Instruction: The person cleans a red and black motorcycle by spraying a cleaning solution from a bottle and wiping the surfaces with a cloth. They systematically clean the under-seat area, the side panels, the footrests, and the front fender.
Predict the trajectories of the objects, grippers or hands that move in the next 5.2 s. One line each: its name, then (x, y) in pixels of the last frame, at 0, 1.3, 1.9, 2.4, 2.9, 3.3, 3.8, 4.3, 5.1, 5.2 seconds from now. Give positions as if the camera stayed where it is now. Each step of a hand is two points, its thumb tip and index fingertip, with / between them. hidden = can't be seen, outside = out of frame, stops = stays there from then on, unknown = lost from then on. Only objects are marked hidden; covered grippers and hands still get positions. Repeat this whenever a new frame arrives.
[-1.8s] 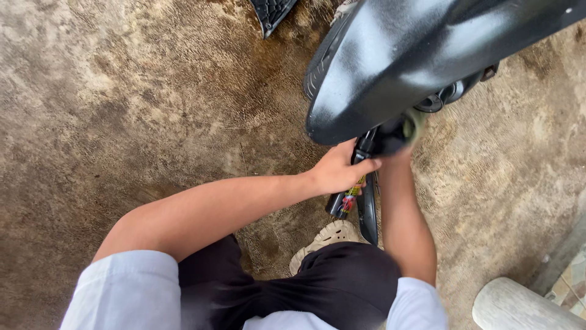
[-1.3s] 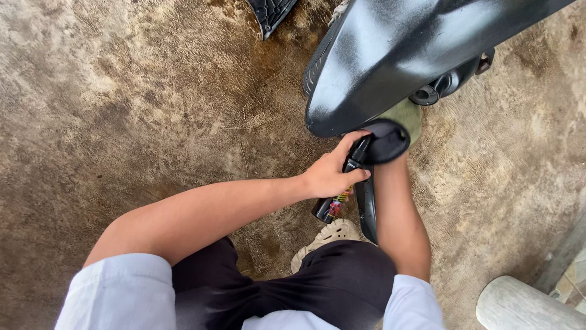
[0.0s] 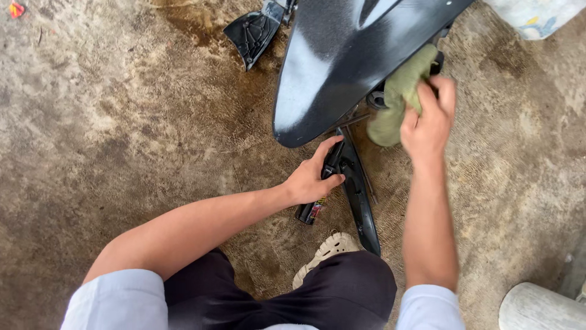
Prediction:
black spray bottle: (321, 183) (336, 173) (347, 166) (354, 164) (375, 153) (386, 132) (477, 93) (462, 67) (432, 79) (446, 93)
olive green cloth with dark backing: (401, 94) (433, 70) (390, 103) (417, 104) (408, 86) (400, 82) (460, 91) (487, 66) (432, 45) (432, 34)
left hand: (340, 180)/(339, 138) (351, 177)/(360, 139) (364, 172)/(379, 130) (363, 178)/(377, 140) (382, 168)/(398, 129) (395, 147)/(410, 100) (473, 93)/(547, 18) (459, 68)/outside (435, 80)/(456, 13) (445, 87)/(487, 28)
right hand: (408, 97)/(408, 84) (366, 90)/(363, 86) (386, 118)/(401, 96) (439, 99)/(454, 87) (397, 88)/(427, 40) (412, 46)/(432, 20) (451, 108)/(485, 77) (487, 76)/(508, 44) (420, 58)/(447, 13) (419, 34)/(439, 0)

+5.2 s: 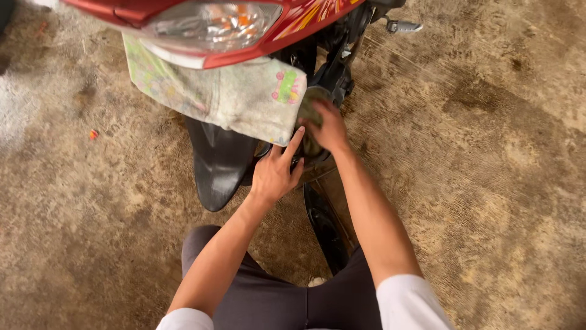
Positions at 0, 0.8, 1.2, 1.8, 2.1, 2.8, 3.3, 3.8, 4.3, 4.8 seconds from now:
black spray bottle: (293, 165) (302, 172) (299, 175) (300, 172) (297, 176) (281, 173) (297, 171) (307, 170) (305, 166) (311, 163)
olive green cloth with dark backing: (313, 117) (315, 105) (310, 132) hidden hidden (307, 150) (333, 137) (319, 117) (314, 124) (320, 124)
left hand: (301, 159)/(300, 125) (314, 170)/(308, 137) (310, 171)/(301, 143) (313, 167)/(303, 139) (309, 172)/(298, 144) (294, 170)/(277, 142) (311, 168)/(296, 138) (321, 171)/(309, 138) (319, 166)/(307, 133) (324, 162)/(312, 128)
right hand: (303, 119)/(310, 97) (305, 112)/(316, 95) (299, 136)/(303, 115) (286, 129)/(283, 108) (293, 101)/(301, 80) (298, 133)/(299, 116) (336, 136)/(347, 128) (316, 114)/(322, 98) (308, 129)/(310, 110) (322, 136)/(319, 119)

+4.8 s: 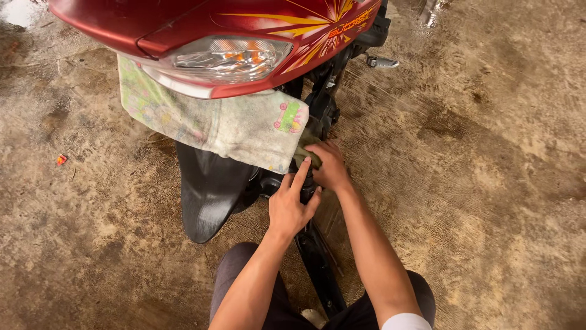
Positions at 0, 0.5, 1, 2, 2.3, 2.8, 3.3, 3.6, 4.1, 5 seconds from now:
black spray bottle: (306, 191) (309, 192) (294, 194) (309, 146) (309, 142) (299, 156) (302, 154) (301, 155) (294, 163) (293, 177)
olive green cloth with dark backing: (310, 151) (306, 153) (340, 143) (324, 176) (333, 157) (319, 111) (318, 108) (326, 119) (325, 117) (348, 117)
left hand: (319, 190)/(307, 156) (323, 192)/(311, 159) (309, 193)/(293, 160) (317, 147)/(310, 112) (318, 142)/(309, 107) (309, 148)/(295, 137) (313, 147)/(301, 134) (312, 147)/(298, 138) (302, 152)/(293, 145) (305, 169)/(291, 155)
right hand: (312, 163)/(309, 147) (294, 162)/(291, 145) (349, 130)/(357, 125) (329, 165)/(333, 162) (339, 146)/(340, 143) (304, 126)/(322, 102) (310, 121)/(323, 105) (311, 143)/(315, 125) (297, 138)/(296, 122) (342, 113)/(349, 105)

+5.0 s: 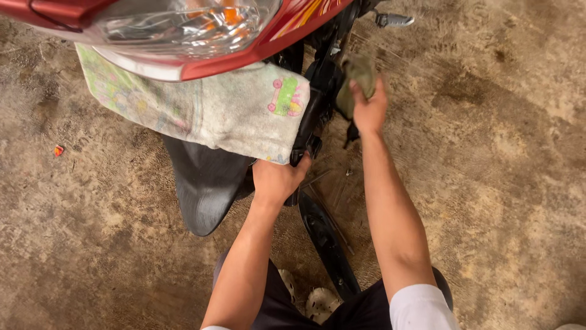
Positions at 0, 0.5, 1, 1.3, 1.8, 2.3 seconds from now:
olive green cloth with dark backing: (355, 89) (333, 131) (361, 106) (337, 104) (352, 112) (330, 137)
left hand: (308, 154)/(291, 139) (312, 148)/(294, 132) (308, 147)/(294, 135) (313, 148)/(296, 134) (315, 158)/(302, 118) (310, 157)/(292, 134)
right hand: (348, 85)/(356, 75) (338, 134)/(338, 128) (373, 109)/(373, 107) (323, 109)/(343, 103) (349, 109)/(361, 99) (332, 140)/(340, 133)

